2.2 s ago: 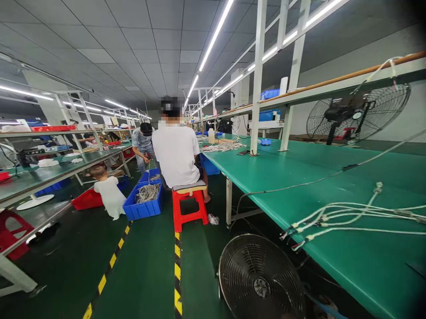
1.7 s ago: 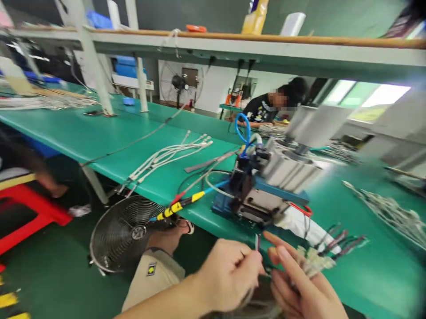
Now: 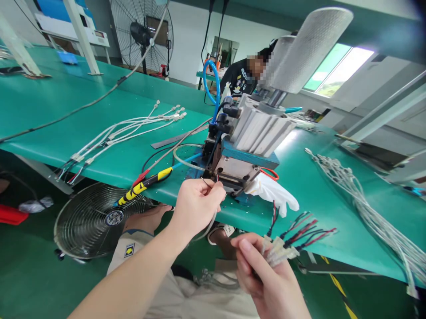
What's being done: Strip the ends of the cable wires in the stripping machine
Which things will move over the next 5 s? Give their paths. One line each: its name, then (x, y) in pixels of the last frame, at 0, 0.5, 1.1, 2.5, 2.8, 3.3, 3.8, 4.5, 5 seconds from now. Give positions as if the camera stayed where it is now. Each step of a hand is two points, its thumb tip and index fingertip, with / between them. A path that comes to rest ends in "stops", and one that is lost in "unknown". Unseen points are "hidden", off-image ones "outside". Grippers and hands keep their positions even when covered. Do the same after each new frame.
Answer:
bundle of grey cables: (278, 252) (276, 252) (274, 254) (277, 260) (279, 260) (274, 250) (286, 259) (288, 254) (279, 241)
grey cable with coloured wire ends: (213, 217) (213, 215) (211, 216) (211, 216) (213, 217) (214, 257) (216, 262) (216, 260) (220, 260)
left hand: (222, 184)/(222, 202) (222, 182)/(223, 200) (223, 183)/(221, 202) (222, 182)/(222, 199) (221, 187)/(221, 206) (227, 246)/(224, 275) (228, 242)/(214, 276) (222, 247)/(223, 273) (226, 249)/(220, 276)
right hand: (241, 237)/(234, 244) (241, 238)/(233, 245) (239, 240)/(232, 246) (238, 244)/(230, 249) (240, 244)/(233, 249) (233, 235)/(226, 246) (233, 239)/(228, 257) (237, 233)/(234, 253) (234, 226)/(236, 247)

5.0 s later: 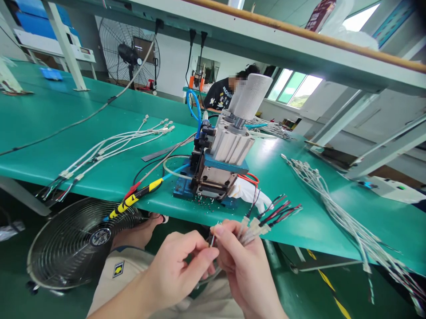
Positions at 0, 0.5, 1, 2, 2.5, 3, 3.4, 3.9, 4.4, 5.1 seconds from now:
bundle of grey cables: (252, 232) (250, 232) (247, 236) (250, 240) (250, 238) (240, 247) (227, 248) (249, 247) (245, 239) (241, 237)
grey cable with coloured wire ends: (207, 256) (198, 221) (201, 218) (202, 214) (199, 245) (194, 271) (172, 234) (159, 239) (167, 252) (167, 247)
grey cable with coloured wire ends: hidden hidden hidden hidden hidden hidden (212, 240) (187, 245) (200, 255) (194, 259)
left hand: (213, 247)/(209, 272) (210, 189)/(207, 206) (208, 186)/(208, 200) (211, 185)/(208, 199) (208, 228)/(209, 249) (215, 266)/(203, 286) (218, 242)/(215, 249) (192, 224)/(196, 231) (208, 245)/(205, 254) (205, 235)/(199, 257)
right hand: (216, 224)/(221, 244) (221, 219)/(215, 226) (220, 227)/(213, 234) (221, 231)/(213, 239) (220, 227)/(212, 225) (210, 237)/(208, 237) (206, 246)/(199, 247) (221, 230)/(214, 232) (206, 229)/(208, 238) (208, 226)/(204, 230)

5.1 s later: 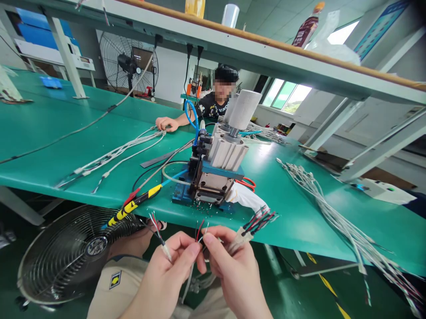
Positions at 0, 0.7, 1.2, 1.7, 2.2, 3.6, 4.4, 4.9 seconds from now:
bundle of grey cables: (238, 241) (234, 247) (239, 243) (237, 253) (235, 242) (238, 250) (237, 245) (239, 238)
grey cable with coloured wire ends: (193, 264) (191, 265) (191, 272) (188, 270) (188, 286) (188, 278) (190, 275) (190, 274)
left hand: (204, 239)/(198, 262) (200, 239)/(195, 262) (201, 248)/(193, 271) (201, 245)/(195, 268) (201, 258)/(191, 278) (202, 251)/(192, 269) (200, 248)/(192, 269) (199, 253)/(192, 270)
right hand: (206, 231)/(202, 235) (198, 235)/(204, 246) (210, 232)/(207, 240) (203, 239)/(203, 251) (203, 243)/(204, 249) (200, 245)/(201, 253) (202, 239)/(196, 244) (206, 232)/(202, 244)

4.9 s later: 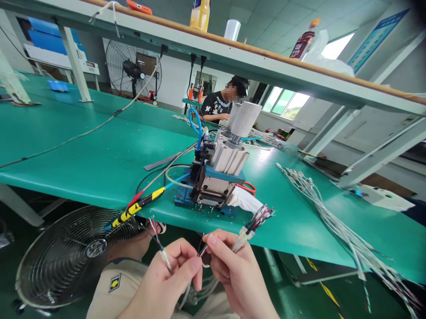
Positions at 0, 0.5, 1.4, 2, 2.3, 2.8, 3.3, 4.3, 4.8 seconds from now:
bundle of grey cables: (240, 240) (239, 266) (234, 241) (239, 239) (238, 238) (243, 228) (245, 228) (244, 232) (272, 231)
grey cable with coloured wire ends: (165, 258) (175, 270) (173, 283) (173, 265) (176, 268) (182, 236) (186, 208) (181, 278) (166, 284)
grey cable with coloured wire ends: (193, 275) (196, 274) (197, 272) (198, 266) (199, 267) (201, 255) (201, 229) (207, 263) (196, 265)
left hand: (202, 254)/(194, 272) (199, 259)/(195, 277) (201, 263)/(191, 294) (206, 246)/(209, 274) (206, 250)/(208, 281) (215, 222)/(213, 247) (210, 200)/(210, 217) (207, 257)/(207, 283) (193, 258)/(199, 288)
right hand: (208, 233)/(204, 246) (203, 244)/(201, 261) (200, 238)/(208, 259) (207, 237)/(203, 245) (204, 237)/(207, 248) (216, 222)/(209, 231) (219, 221)/(214, 230) (217, 236)/(213, 247) (254, 222)/(254, 237)

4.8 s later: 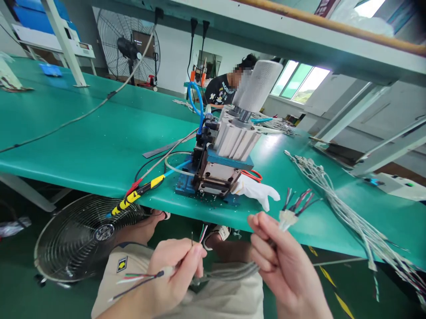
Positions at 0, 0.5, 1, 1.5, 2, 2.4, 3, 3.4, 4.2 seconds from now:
bundle of grey cables: (285, 222) (255, 230) (256, 226) (257, 228) (252, 231) (252, 233) (251, 235) (250, 236) (258, 239)
grey cable with coloured wire ends: (167, 271) (186, 272) (182, 272) (182, 218) (188, 198) (188, 197) (188, 195) (188, 196) (185, 222)
grey cable with coloured wire ends: (198, 253) (212, 245) (212, 249) (203, 229) (207, 217) (207, 216) (208, 215) (208, 216) (207, 228)
left hand: (195, 247)/(201, 276) (210, 240)/(212, 263) (210, 244)/(215, 270) (205, 200)/(212, 218) (211, 184)/(215, 200) (211, 183)/(214, 199) (211, 183)/(216, 199) (210, 183)/(215, 199) (212, 204)/(219, 225)
right hand: (264, 212)/(262, 227) (220, 225)/(220, 238) (223, 214)/(224, 227) (227, 218)/(224, 228) (224, 224)/(221, 233) (224, 224)/(220, 235) (222, 227)/(219, 238) (222, 228)/(219, 238) (226, 229)/(223, 239)

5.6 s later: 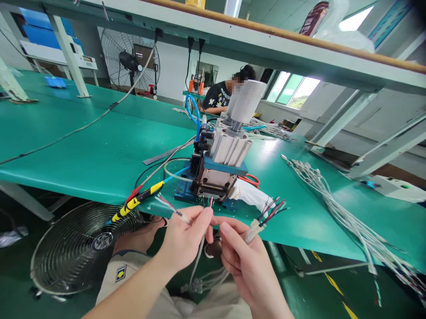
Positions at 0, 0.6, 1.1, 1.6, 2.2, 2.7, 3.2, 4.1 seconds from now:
bundle of grey cables: (253, 232) (245, 236) (245, 239) (244, 238) (245, 240) (246, 240) (247, 240) (252, 254)
grey cable with coloured wire ends: (186, 219) (186, 195) (185, 196) (184, 194) (185, 195) (191, 193) (173, 233) (166, 261)
grey cable with coloured wire ends: (202, 239) (201, 221) (201, 222) (201, 221) (202, 222) (198, 234) (194, 249) (197, 278)
left hand: (214, 208)/(215, 232) (210, 189)/(212, 206) (210, 189)/(211, 205) (209, 189)/(211, 205) (210, 188)/(210, 205) (210, 185)/(211, 202) (206, 215)/(208, 241) (203, 254)/(209, 290)
right hand: (221, 221)/(213, 223) (216, 229)/(211, 235) (215, 230)/(209, 237) stops

